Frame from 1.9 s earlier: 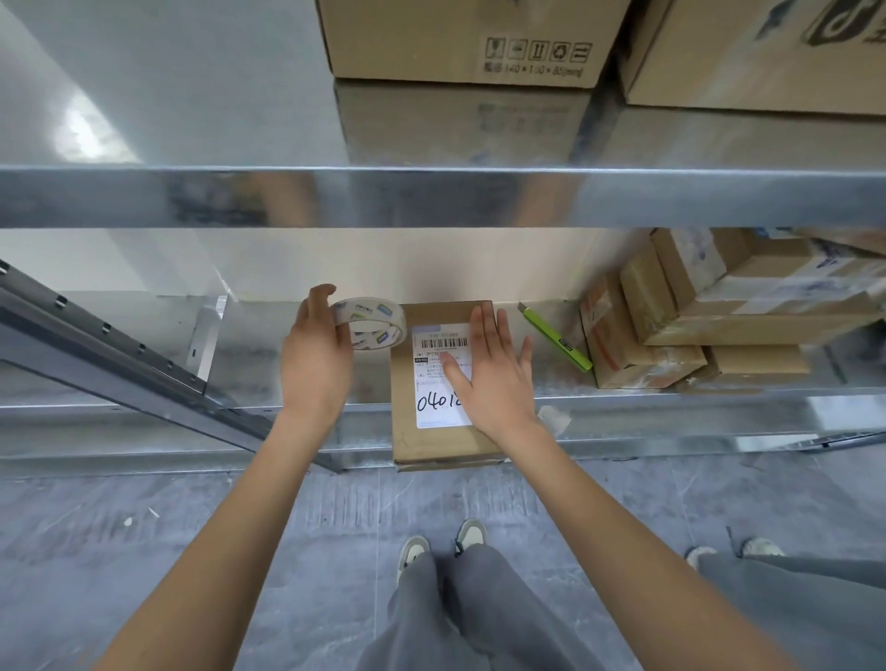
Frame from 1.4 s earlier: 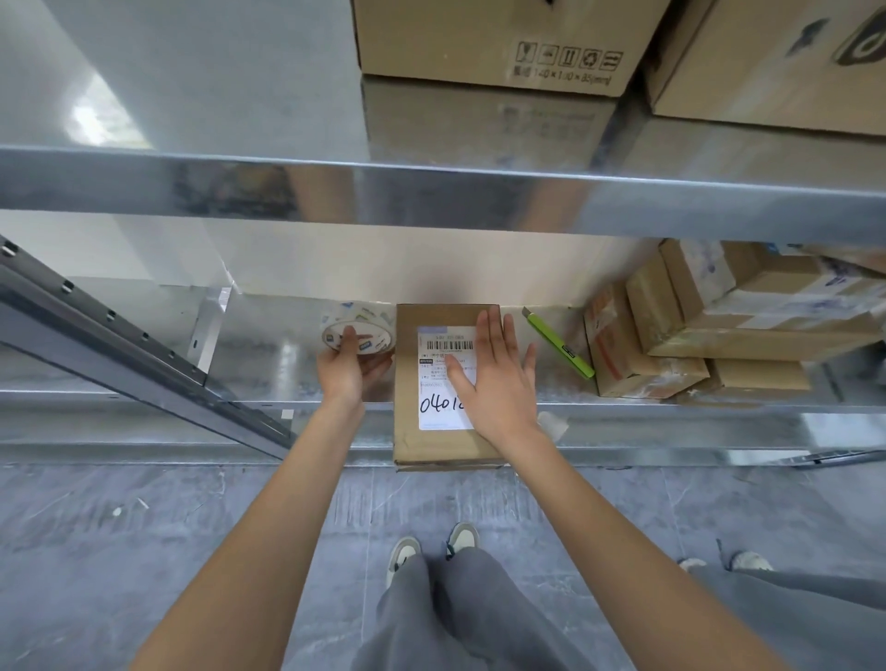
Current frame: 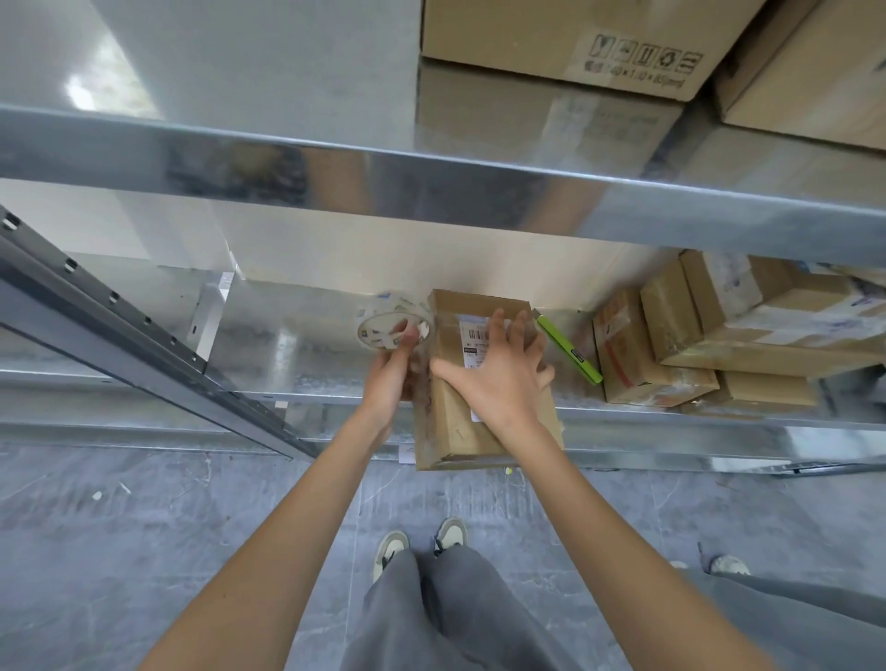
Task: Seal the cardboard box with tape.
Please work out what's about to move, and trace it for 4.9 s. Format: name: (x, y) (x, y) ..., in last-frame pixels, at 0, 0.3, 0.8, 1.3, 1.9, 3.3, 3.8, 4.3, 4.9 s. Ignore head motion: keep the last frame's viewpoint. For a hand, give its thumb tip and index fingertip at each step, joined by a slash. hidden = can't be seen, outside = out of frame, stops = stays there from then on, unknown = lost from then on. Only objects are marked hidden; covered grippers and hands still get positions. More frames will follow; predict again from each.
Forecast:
cardboard box with handwritten number label: (482, 382) (444, 365) (463, 376) (460, 374) (459, 373) (472, 364) (456, 369) stops
roll of clear tape: (393, 322) (396, 283) (457, 289) (391, 293) (372, 310) (398, 312) (440, 296) (410, 297) (404, 298)
left hand: (413, 326)/(427, 333) (377, 289)/(392, 295) (422, 289)/(417, 300) (351, 289)/(349, 285) (343, 309)/(349, 304) (412, 318)/(426, 326) (399, 295)/(405, 289) (377, 296)/(383, 289) (373, 298)/(383, 293)
right hand: (427, 360)/(497, 313) (460, 336)/(477, 311) (444, 337)/(506, 289) (438, 342)/(499, 292) (438, 341)/(500, 292) (437, 347)/(442, 291) (507, 348)/(508, 296) (504, 339)/(505, 294) (471, 346)/(515, 291)

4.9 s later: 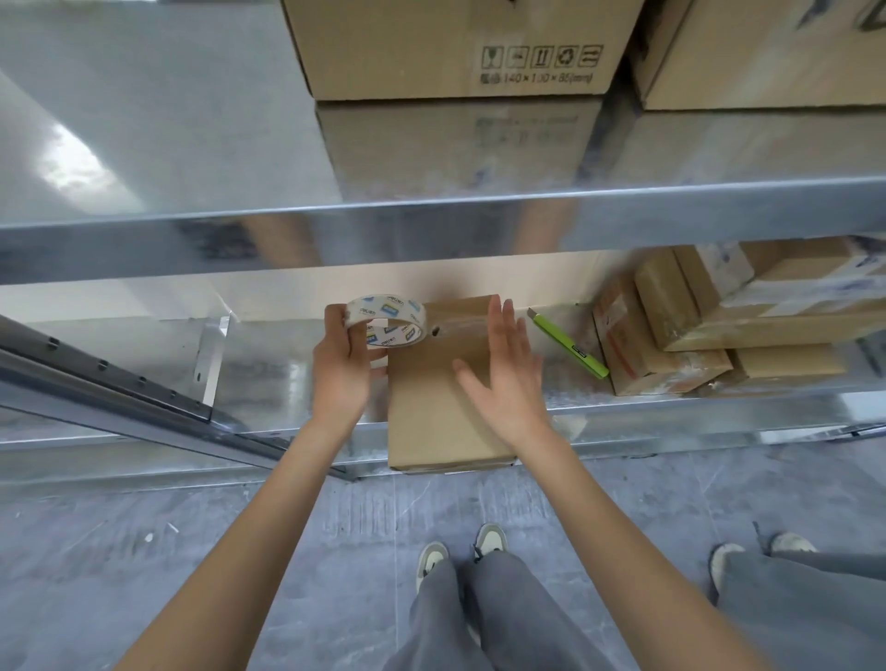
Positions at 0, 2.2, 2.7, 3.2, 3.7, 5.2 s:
roll of clear tape: (385, 321) (412, 328) stops
green utility knife: (569, 344) (564, 336) (570, 338) (524, 343) (505, 339) (515, 318)
left hand: (354, 326)/(363, 320) (453, 319)/(445, 327) (454, 315)/(446, 322) (454, 314)/(449, 322) stops
right hand: (459, 360)/(496, 298) (567, 343)/(573, 332) (566, 348)/(557, 332) (513, 332)/(499, 332) (501, 329)/(487, 328) (474, 309)/(509, 320)

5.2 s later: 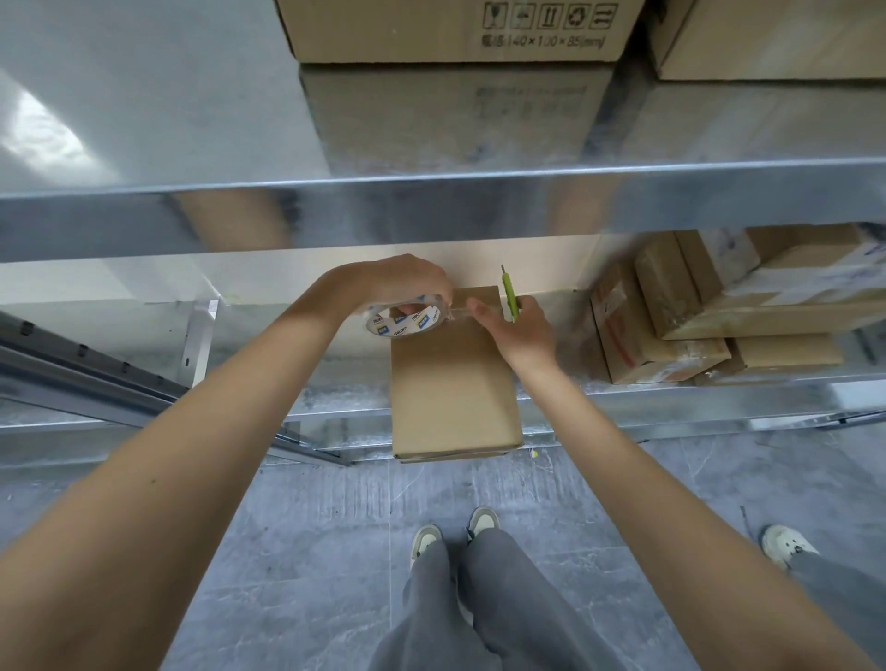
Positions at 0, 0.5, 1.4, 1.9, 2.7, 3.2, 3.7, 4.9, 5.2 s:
cardboard box with handwritten number label: (453, 376) (453, 376) (453, 376) (453, 376) (453, 376) (453, 376) (454, 376) (412, 380) (406, 369)
roll of clear tape: (404, 315) (408, 313) (408, 314) (407, 314) (292, 354) (288, 351) (278, 359) stops
green utility knife: (512, 304) (507, 300) (503, 320) (486, 309) (534, 338) (531, 338) (537, 350) stops
left hand: (449, 300)/(449, 307) (451, 304)/(447, 309) (450, 303)/(443, 310) (449, 303)/(441, 309) (309, 363)/(299, 347) (324, 367)/(296, 333) (411, 352)/(397, 317) (393, 321)/(394, 287) (392, 376)/(379, 335)
right hand: (470, 295)/(505, 307) (472, 298)/(507, 311) (512, 312)/(518, 336) (498, 289)/(496, 302) (551, 352)/(553, 352) (547, 348)/(559, 340) (459, 336)/(498, 295) (454, 366)/(486, 317) (437, 342)/(441, 297)

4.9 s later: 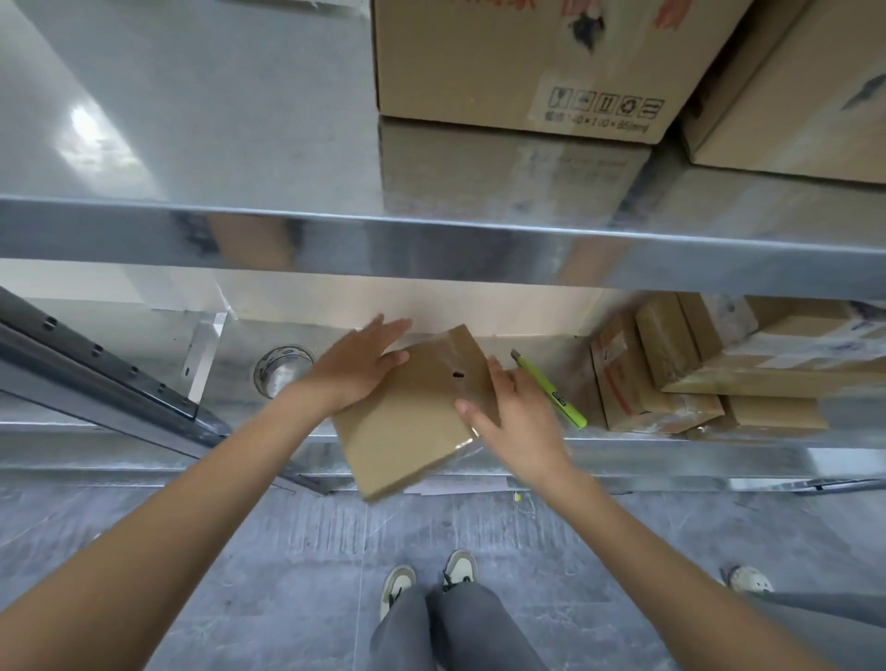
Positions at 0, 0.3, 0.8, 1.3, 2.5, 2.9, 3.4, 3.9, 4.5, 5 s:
cardboard box with handwritten number label: (418, 410) (415, 399) (415, 398) (425, 393) (423, 391) (425, 393) (418, 400) (421, 403) (425, 400) (412, 394)
left hand: (405, 351)/(407, 317) (401, 404)/(390, 363) (397, 406)/(386, 364) (385, 385)/(351, 341) (374, 337)/(342, 325) (348, 316)/(353, 320) (364, 345)/(376, 369) (365, 342)/(374, 374) (338, 312)/(390, 349) (365, 344)/(372, 359)
right hand: (461, 399)/(494, 355) (447, 375)/(454, 332) (434, 404)/(442, 355) (467, 442)/(495, 357) (401, 476)/(439, 404) (459, 416)/(490, 351) (457, 343)/(491, 328) (393, 476)/(447, 395) (470, 417)/(484, 367) (423, 353)/(454, 309)

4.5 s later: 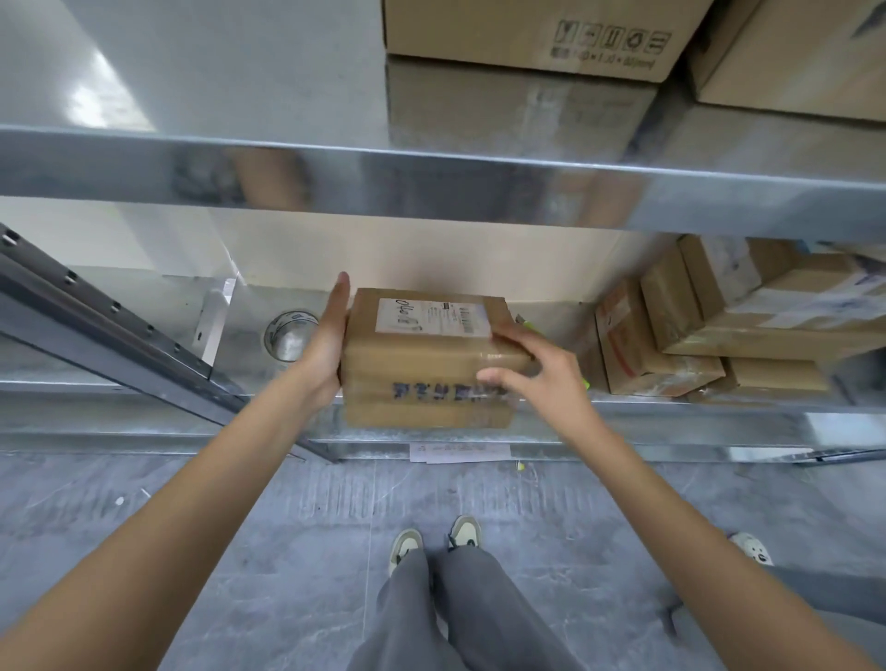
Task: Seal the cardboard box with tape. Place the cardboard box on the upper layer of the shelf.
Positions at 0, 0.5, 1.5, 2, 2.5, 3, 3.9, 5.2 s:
cardboard box with handwritten number label: (431, 358) (419, 355) (424, 360) (402, 390) (234, 233) outside outside outside
left hand: (345, 272)/(396, 310) (372, 305)/(379, 320) (313, 335)/(337, 333) (193, 430)/(260, 396) unknown
right hand: (475, 374)/(488, 327) (429, 313)/(460, 272) (524, 343)/(501, 346) (564, 407)/(514, 384) unknown

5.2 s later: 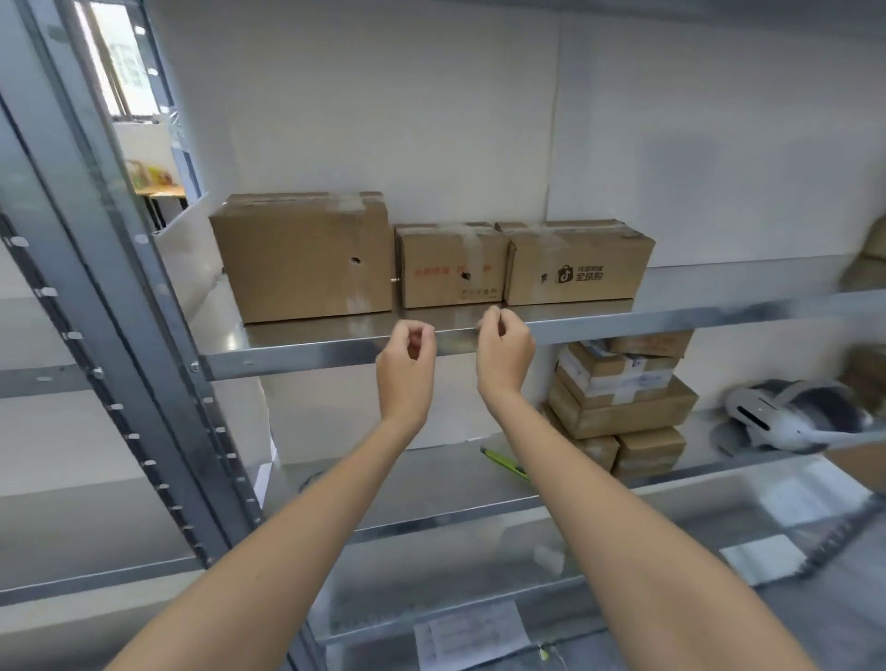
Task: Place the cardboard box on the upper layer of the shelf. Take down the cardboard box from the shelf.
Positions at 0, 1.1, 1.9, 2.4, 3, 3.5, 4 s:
small cardboard box with white shipping label: (651, 344) (655, 347) (610, 369) (453, 408) (421, 450) (419, 471) (421, 461)
left hand: (427, 327)/(435, 337) (615, 348)/(616, 346) (555, 360)/(577, 365) (411, 409)/(423, 408) (386, 445)/(392, 455) (393, 478)/(390, 473) (389, 456)/(394, 460)
right hand: (495, 314)/(478, 337) (697, 342)/(677, 339) (656, 361)/(636, 357) (496, 401)/(486, 401) (459, 434)/(454, 446) (449, 462)/(445, 464) (454, 442)/(444, 455)

